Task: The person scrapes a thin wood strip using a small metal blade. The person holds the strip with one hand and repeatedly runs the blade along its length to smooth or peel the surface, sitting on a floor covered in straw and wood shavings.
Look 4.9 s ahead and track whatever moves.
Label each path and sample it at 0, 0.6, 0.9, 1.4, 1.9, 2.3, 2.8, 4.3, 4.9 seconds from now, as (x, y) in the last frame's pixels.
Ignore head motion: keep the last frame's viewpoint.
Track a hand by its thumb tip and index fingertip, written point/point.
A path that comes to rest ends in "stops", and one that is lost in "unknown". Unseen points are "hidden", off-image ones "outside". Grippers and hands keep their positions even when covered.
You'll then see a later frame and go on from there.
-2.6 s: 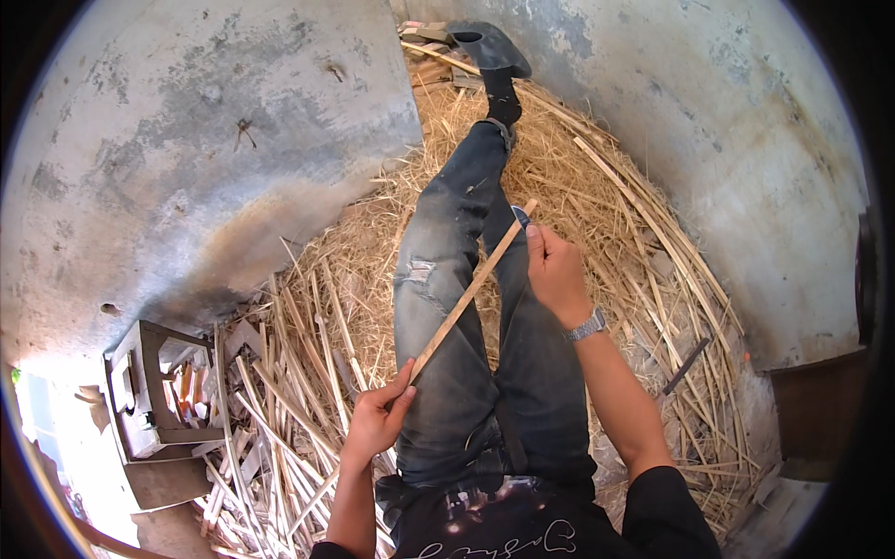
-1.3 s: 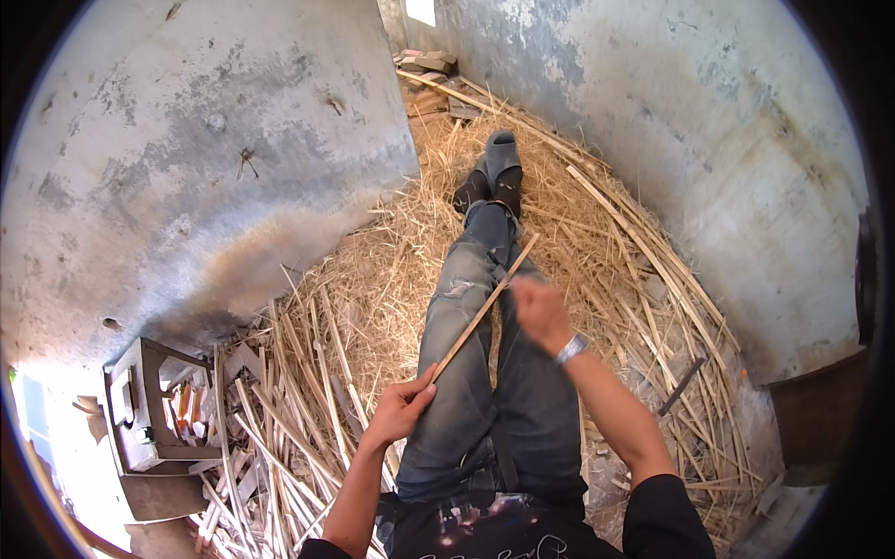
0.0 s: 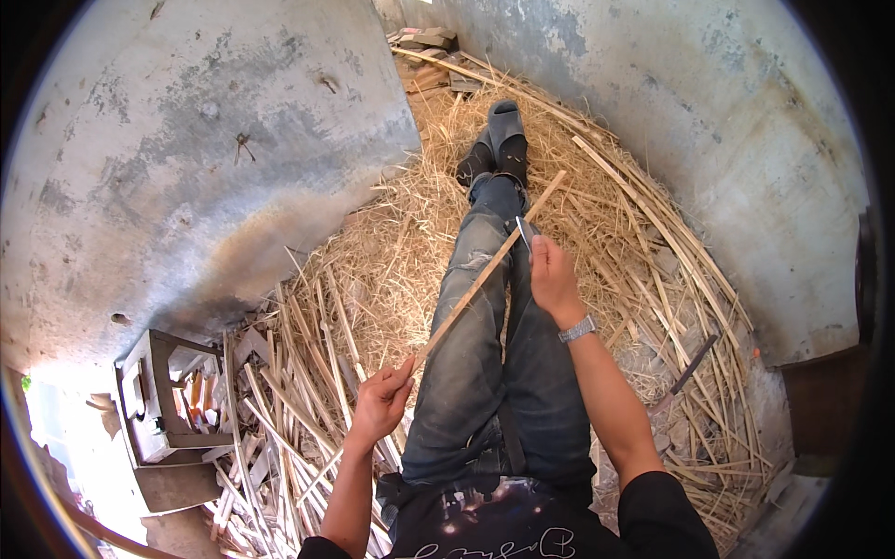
long thin wood strip: (485, 274) (498, 255) (499, 254) (508, 246) (507, 246) (511, 240) (504, 243) (508, 270) (505, 240)
small knife with pink handle: (529, 238) (488, 296) (496, 276) (471, 314) (505, 258) (482, 282) (492, 281) (535, 257) (494, 298)
left hand: (411, 382)/(415, 361) (444, 348)/(445, 330) (449, 346)/(449, 329) (451, 342)/(451, 326) (452, 337)/(454, 323) (455, 333)/(458, 321) (449, 335)/(455, 324) (451, 360)/(452, 360) (438, 366)/(436, 380)
right hand: (531, 239)/(532, 254) (498, 281)/(509, 295) (501, 275)/(508, 285) (483, 307)/(495, 317) (501, 272)/(509, 286) (481, 291)/(493, 306) (486, 287)/(495, 314) (511, 256)/(518, 270) (495, 304)/(497, 317)

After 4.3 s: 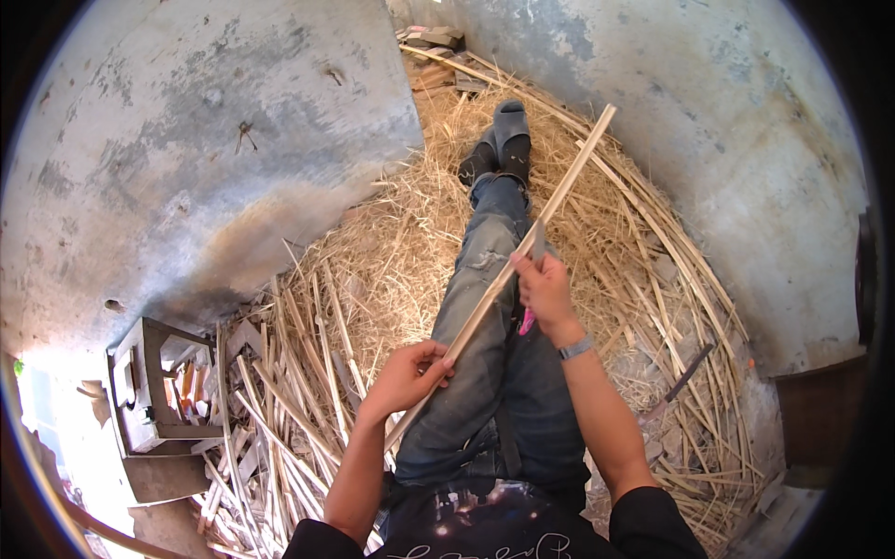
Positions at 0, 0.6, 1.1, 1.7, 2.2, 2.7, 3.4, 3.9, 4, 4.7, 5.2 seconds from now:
long thin wood strip: (509, 270) (507, 240) (509, 243) (504, 290) (514, 237) (525, 218) (516, 233) (506, 241) (507, 251) (499, 246) (509, 260)
small knife with pink handle: (537, 259) (494, 297) (466, 327) (607, 217) (530, 258) (488, 313) (483, 303) (514, 261) (518, 257) (565, 260) (510, 283)
left hand: (448, 359)/(448, 359) (434, 365)/(432, 379) (436, 366)/(430, 379) (404, 429)/(401, 446) (436, 361)/(437, 383) (455, 335)/(450, 353) (446, 361)/(437, 374) (437, 366)/(428, 378) (434, 378)/(426, 392) (429, 394)/(427, 407) (406, 399)/(400, 409)
right hand: (513, 256)/(519, 270) (496, 304)/(496, 317) (462, 333)/(492, 341) (591, 224)/(598, 247) (538, 264)/(537, 264) (495, 322)/(514, 323) (486, 317)/(517, 324) (505, 270)/(536, 280) (516, 264)/(544, 274) (564, 256)/(545, 288) (515, 283)/(519, 299)

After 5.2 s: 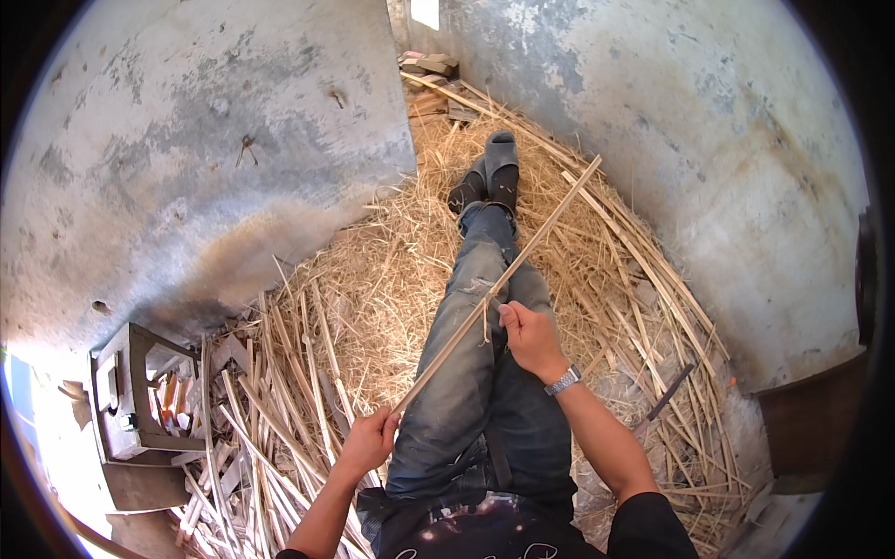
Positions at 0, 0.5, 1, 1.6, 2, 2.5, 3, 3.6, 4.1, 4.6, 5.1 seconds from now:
long thin wood strip: (498, 285) (494, 291) (524, 266) (505, 279) (506, 278) (502, 274) (499, 277) (491, 277) (485, 270) (500, 301) (501, 300)
small knife with pink handle: (499, 306) (492, 298) (492, 304) (526, 264) (521, 261) (606, 259) (521, 295) (497, 287) (523, 265) (493, 309) (496, 307)
left hand: (397, 416)/(390, 426) (391, 410)/(383, 414) (417, 372)/(408, 375) (399, 390)/(390, 394) (400, 391)/(390, 396) (399, 394)/(391, 404) (404, 400)/(401, 410) (419, 407)/(413, 417) (415, 411)/(414, 427) (397, 423)/(393, 436) (399, 424)/(395, 435)
right hand: (505, 306)/(507, 321) (501, 305)/(503, 318) (499, 310)/(503, 338) (504, 280)/(513, 286) (508, 279)/(512, 288) (588, 255)/(590, 269) (525, 310)/(527, 314) (497, 295)/(512, 304) (533, 274)/(519, 295) (506, 314)/(510, 327) (500, 313)/(508, 327)

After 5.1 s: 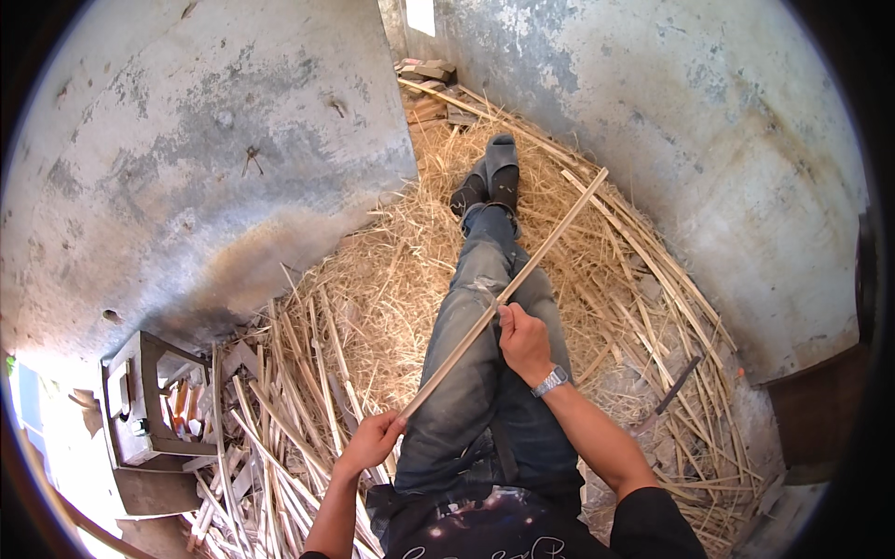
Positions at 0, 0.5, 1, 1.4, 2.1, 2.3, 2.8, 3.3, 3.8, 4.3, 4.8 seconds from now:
long thin wood strip: (503, 296) (506, 298) (503, 297) (507, 290) (517, 282) (514, 286) (514, 275) (510, 267) (505, 267) (513, 238) (496, 274)
small knife with pink handle: (498, 303) (500, 302) (500, 293) (497, 292) (524, 280) (520, 276) (591, 261) (500, 287) (497, 278) (480, 313) (521, 274)
left hand: (406, 420)/(403, 432) (405, 418)/(402, 430) (407, 410)/(398, 416) (408, 408)/(399, 413) (417, 400)/(408, 407) (415, 402)/(407, 405) (416, 400)/(407, 406) (415, 389)/(409, 414) (425, 388)/(419, 405) (450, 348)/(442, 361) (393, 415)/(385, 392)
right hand: (503, 309)/(510, 322) (507, 305)/(515, 319) (504, 301)/(507, 311) (505, 299)/(505, 313) (511, 292)/(521, 304) (506, 290)/(514, 302) (565, 270)/(563, 270) (513, 293)/(517, 308) (503, 289)/(506, 305) (493, 314)/(500, 330) (523, 281)/(527, 297)

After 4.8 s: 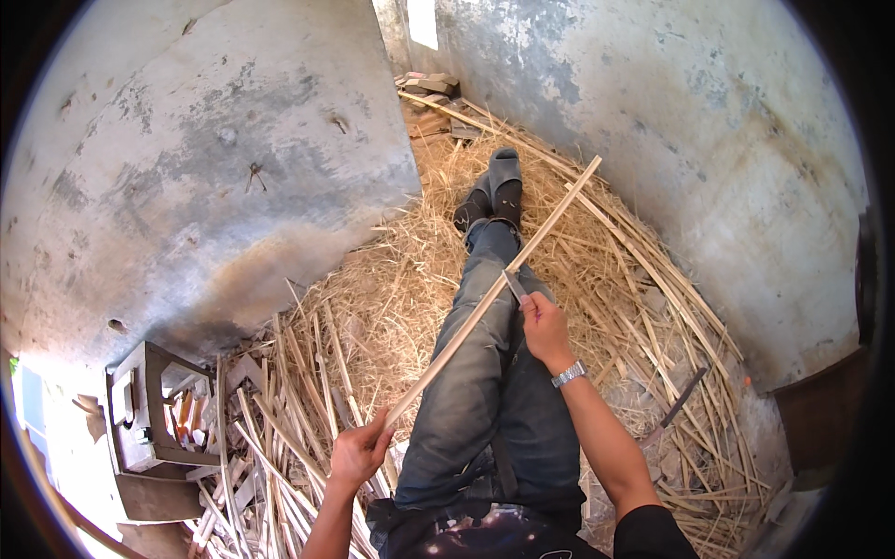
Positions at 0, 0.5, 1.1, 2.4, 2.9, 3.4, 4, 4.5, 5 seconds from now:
long thin wood strip: (494, 291) (496, 302) (508, 273) (364, 267) (434, 349) (494, 294) (493, 293) (472, 298) (506, 342)
small knife with pink handle: (519, 291) (511, 286) (479, 310) (538, 321) (571, 255) (459, 358) (462, 360) (454, 355) (547, 228)
left hand: (392, 432)/(384, 409) (391, 441)/(386, 420) (427, 403)/(420, 386) (390, 329)/(367, 302) (407, 383)/(411, 379) (452, 366)/(454, 373) (442, 385)/(450, 393) (424, 405)/(433, 410) (411, 452)/(421, 454)
right hand: (521, 298)/(526, 313) (516, 295)/(521, 313) (490, 316)/(497, 333) (550, 337)/(533, 333) (561, 271)/(568, 270) (467, 369)/(484, 371) (468, 365)/(488, 367) (461, 360)/(483, 355) (547, 236)/(559, 249)

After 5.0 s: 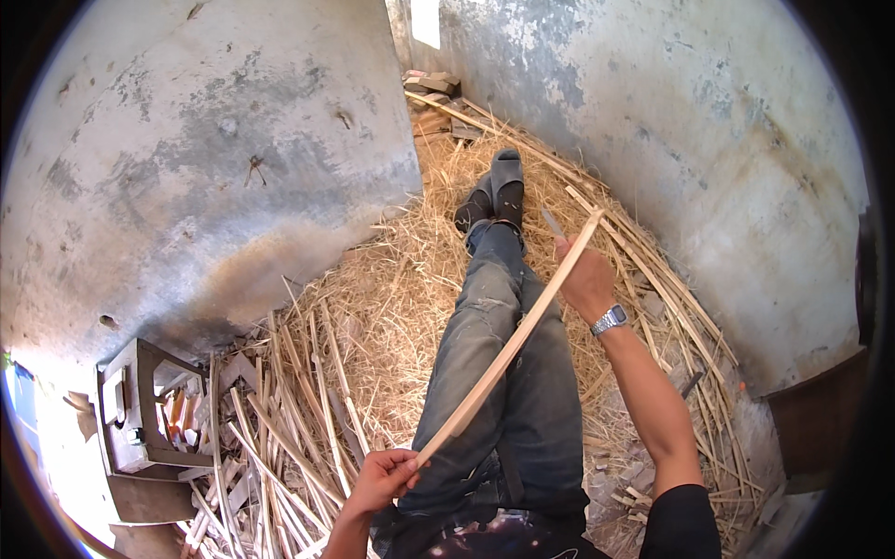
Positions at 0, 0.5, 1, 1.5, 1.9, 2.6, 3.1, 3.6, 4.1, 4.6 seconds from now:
long thin wood strip: (513, 344) (482, 271) (504, 298) (475, 348) (467, 341) (482, 348) (478, 343) (485, 341) (459, 319) (480, 304)
small knife with pink handle: (557, 231) (523, 329) (507, 282) (542, 258) (478, 316) (553, 248) (593, 238) (567, 232) (618, 255) (577, 267)
left hand: (416, 456)/(426, 457) (436, 392)/(446, 396) (439, 408)/(450, 408) (403, 451)/(410, 444) (403, 451)/(413, 446) (408, 453)/(419, 450) (407, 456)/(415, 449) (407, 454)/(415, 447) (401, 443)/(412, 441) (419, 414)/(420, 405)
right hand: (556, 239)/(567, 251) (510, 322)/(518, 322) (513, 306)/(532, 307) (539, 275)/(555, 286) (494, 316)/(515, 319) (562, 248)/(549, 277) (577, 238)/(571, 245) (544, 237)/(546, 256) (607, 239)/(604, 261) (585, 276)/(583, 281)

